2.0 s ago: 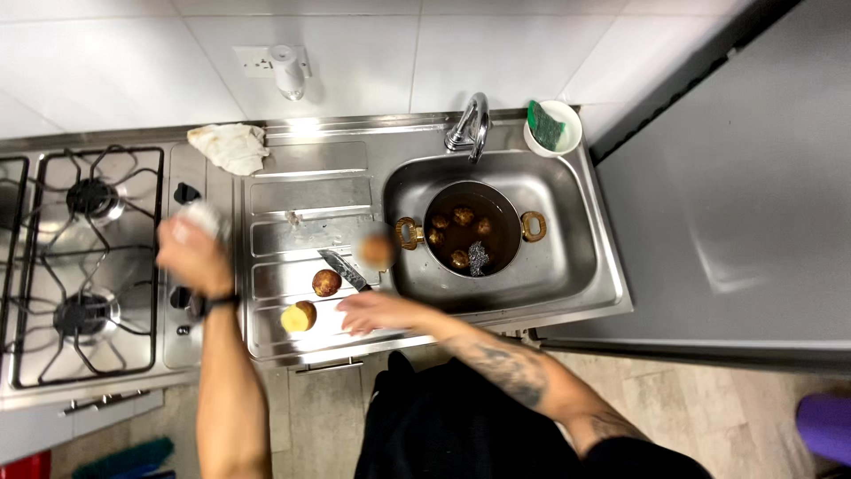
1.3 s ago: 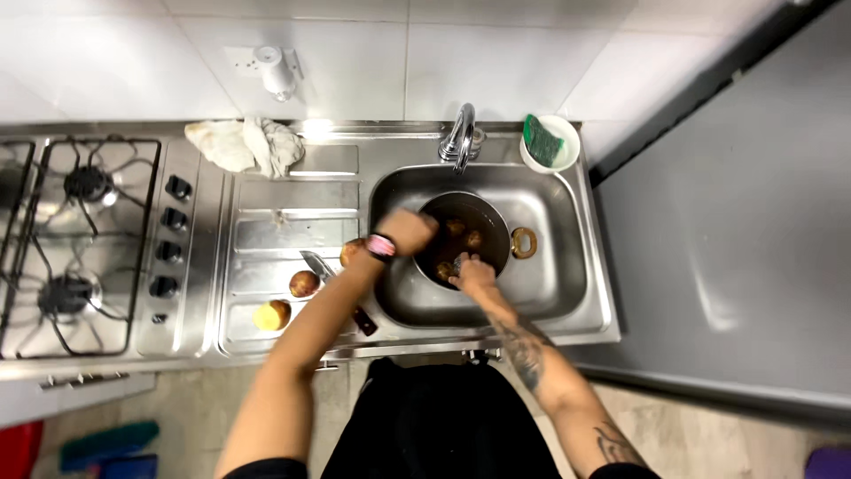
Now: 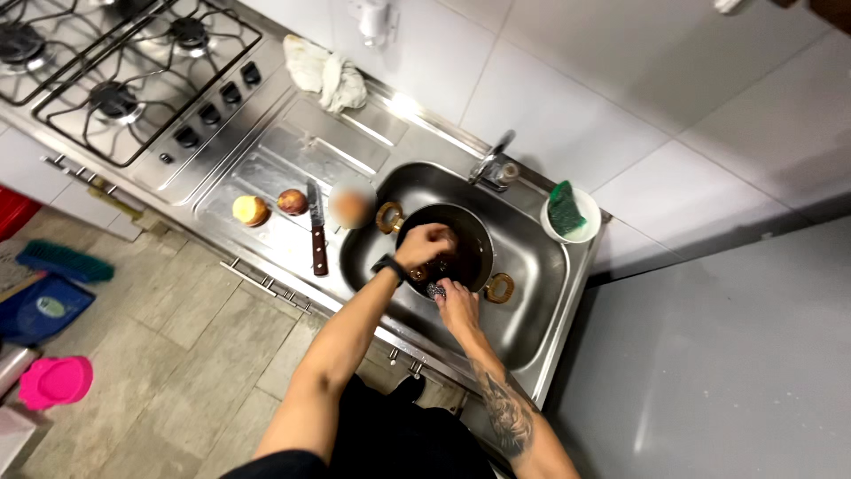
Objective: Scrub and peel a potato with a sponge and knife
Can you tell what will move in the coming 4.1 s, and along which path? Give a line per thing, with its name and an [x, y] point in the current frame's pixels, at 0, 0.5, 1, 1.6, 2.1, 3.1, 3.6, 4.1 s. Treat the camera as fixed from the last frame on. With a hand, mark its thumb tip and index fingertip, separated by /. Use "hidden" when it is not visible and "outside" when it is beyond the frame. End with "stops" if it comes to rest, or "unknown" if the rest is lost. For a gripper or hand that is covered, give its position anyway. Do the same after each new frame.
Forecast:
steel wool scourer: [437, 290] [476, 261] [492, 275] [420, 239] [443, 268] [454, 244] [448, 238] [443, 221]
large yellow-brown potato: [350, 208] [350, 208] [350, 208] [368, 208] [385, 208] [435, 237] [430, 233] [428, 227]
left hand: [452, 245]/[450, 229] [429, 229]/[441, 234] [471, 290]/[478, 267] [372, 222]/[367, 200] [377, 178]/[415, 197] [429, 217]/[441, 219] [421, 214]/[438, 219] [418, 210]/[434, 215]
right hand: [436, 298]/[438, 285] [473, 262]/[483, 250] [489, 275]/[503, 272] [419, 242]/[429, 234] [438, 277]/[449, 263] [448, 248]/[450, 232] [441, 240]/[446, 224] [439, 226]/[447, 217]

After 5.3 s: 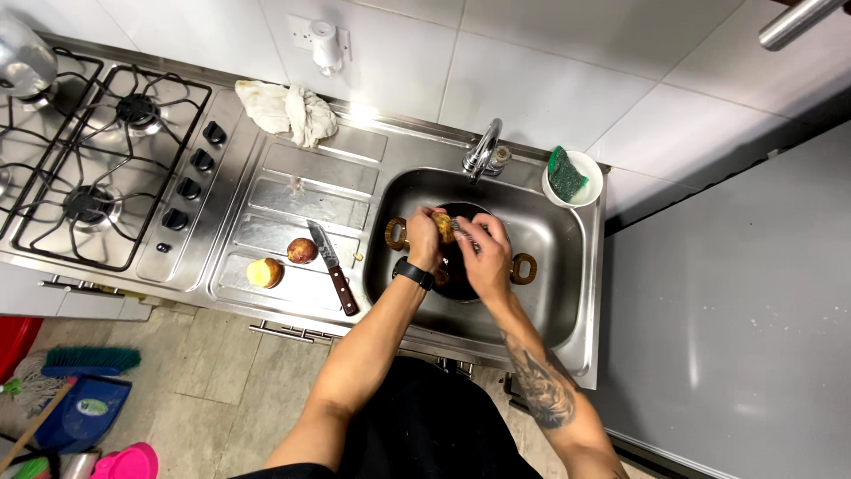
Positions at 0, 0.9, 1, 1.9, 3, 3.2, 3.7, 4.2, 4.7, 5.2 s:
steel wool scourer: [464, 232] [467, 228] [464, 237] [475, 231] [473, 239] [472, 237] [494, 266] [508, 244] [485, 246] [475, 249]
large yellow-brown potato: [443, 226] [443, 218] [443, 220] [443, 228] [445, 228] [447, 219] [452, 225] [458, 231] [465, 238] [464, 242]
left hand: [429, 210]/[445, 211] [433, 208]/[449, 210] [431, 205]/[447, 206] [431, 212]/[447, 212] [431, 213]/[448, 214] [437, 206]/[454, 205] [484, 260]/[501, 250] [504, 232]/[505, 200] [481, 256]/[479, 223] [487, 255]/[481, 229]
right hand: [458, 235]/[459, 220] [459, 239]/[449, 227] [459, 248]/[448, 237] [466, 241]/[458, 227] [462, 250]/[456, 238] [459, 247]/[453, 233] [500, 244]/[498, 233] [523, 233]/[517, 223] [472, 251]/[480, 227] [467, 252]/[465, 237]

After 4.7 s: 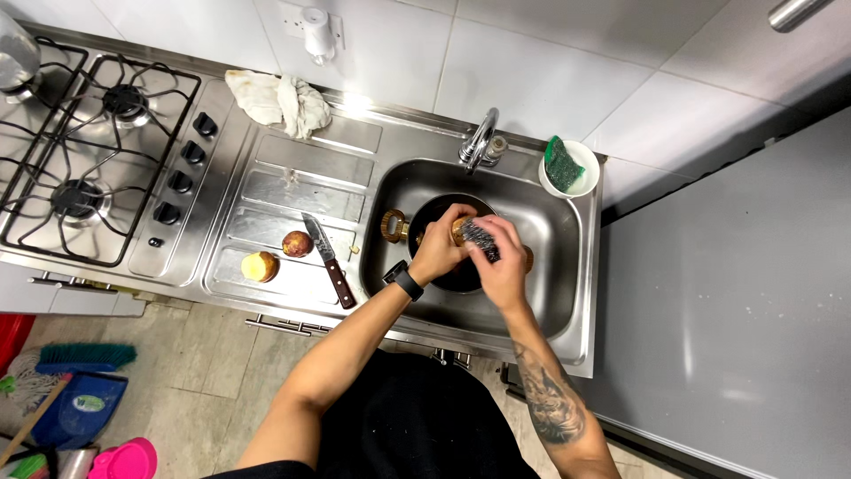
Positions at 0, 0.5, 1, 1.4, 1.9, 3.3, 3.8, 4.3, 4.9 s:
left hand: [476, 248]/[474, 215] [482, 247]/[477, 221] [479, 247]/[475, 220] [478, 249]/[475, 223] [480, 247]/[475, 231] [467, 245]/[473, 217] [474, 242]/[476, 214] [464, 230]/[471, 198] [461, 234]/[468, 207]
right hand: [467, 243]/[476, 219] [463, 244]/[461, 229] [473, 237]/[470, 222] [469, 240]/[466, 225] [475, 237]/[474, 224] [489, 234]/[487, 219] [474, 246]/[471, 225] [491, 237]/[489, 217] [487, 235]/[479, 217]

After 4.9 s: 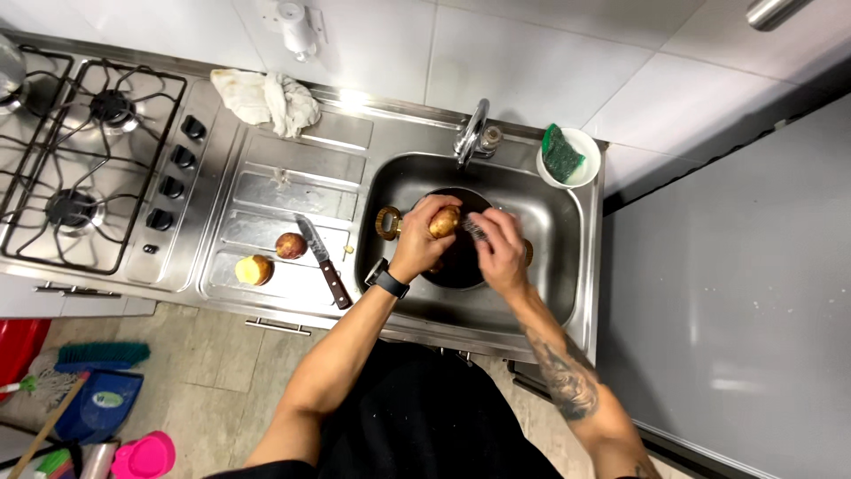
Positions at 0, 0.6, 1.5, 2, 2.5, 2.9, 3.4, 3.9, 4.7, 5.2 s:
steel wool scourer: [476, 230] [469, 228] [464, 232] [465, 231] [476, 229] [485, 218] [489, 223] [491, 219] [492, 222] [473, 231]
large yellow-brown potato: [444, 221] [447, 221] [447, 224] [448, 228] [455, 231] [459, 231] [465, 233] [464, 229] [472, 228] [462, 231]
left hand: [454, 232]/[460, 205] [451, 230]/[460, 202] [457, 240]/[457, 201] [451, 246]/[453, 209] [455, 248]/[458, 213] [478, 247]/[469, 203] [478, 250]/[471, 216] [475, 242]/[467, 217] [479, 242]/[465, 222] [471, 246]/[461, 222]
right hand: [480, 232]/[471, 215] [473, 233]/[467, 216] [462, 236]/[455, 220] [464, 235]/[457, 227] [471, 233]/[468, 223] [485, 222]/[484, 211] [484, 223]/[484, 209] [486, 219]/[490, 210] [489, 228]/[489, 212] [475, 238]/[473, 220]

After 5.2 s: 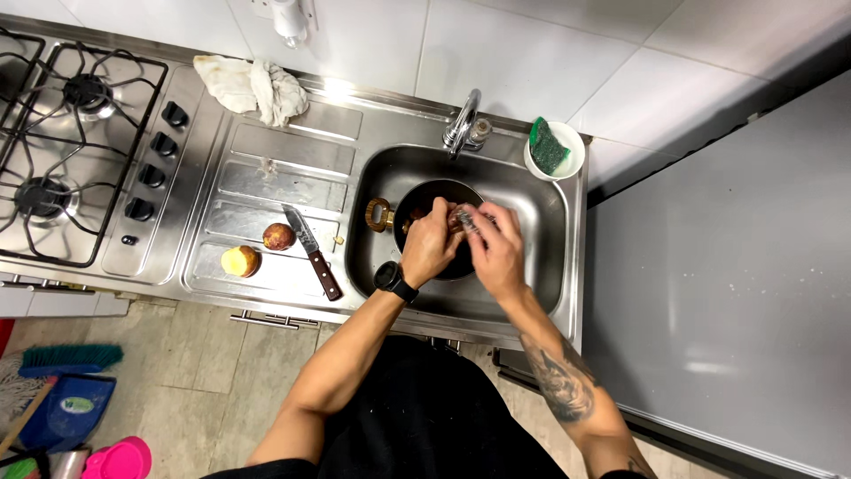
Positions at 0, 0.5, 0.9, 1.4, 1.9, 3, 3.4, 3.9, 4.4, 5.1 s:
steel wool scourer: [465, 218] [459, 214] [463, 223] [460, 219] [464, 215] [461, 207] [473, 198] [466, 208] [468, 209] [465, 203]
right hand: [468, 225]/[466, 208] [458, 218]/[454, 203] [463, 228]/[460, 213] [458, 224]/[455, 209] [461, 218]/[460, 205] [459, 209]/[458, 202] [470, 201]/[473, 193] [464, 212]/[466, 204] [462, 213]/[464, 203] [467, 206]/[470, 199]

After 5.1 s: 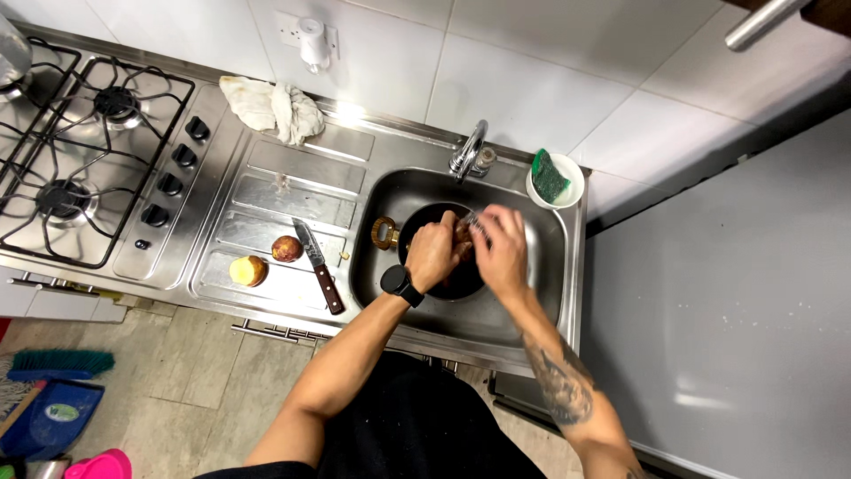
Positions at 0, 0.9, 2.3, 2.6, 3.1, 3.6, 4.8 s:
steel wool scourer: [471, 224] [460, 232] [468, 255] [462, 237] [461, 241] [446, 243] [467, 226]
large yellow-brown potato: [461, 232] [455, 229] [443, 252] [447, 249] [448, 250] [437, 254] [446, 245]
left hand: [464, 246]/[452, 228] [461, 243]/[454, 224] [445, 269]/[448, 247] [460, 262]/[453, 242] [456, 259]/[453, 247] [448, 251]/[443, 251] [451, 258]/[443, 244]
right hand: [473, 227]/[475, 220] [459, 240]/[458, 229] [472, 252]/[476, 240] [456, 247]/[465, 225] [459, 247]/[464, 231] [443, 252]/[449, 229] [461, 230]/[472, 223]

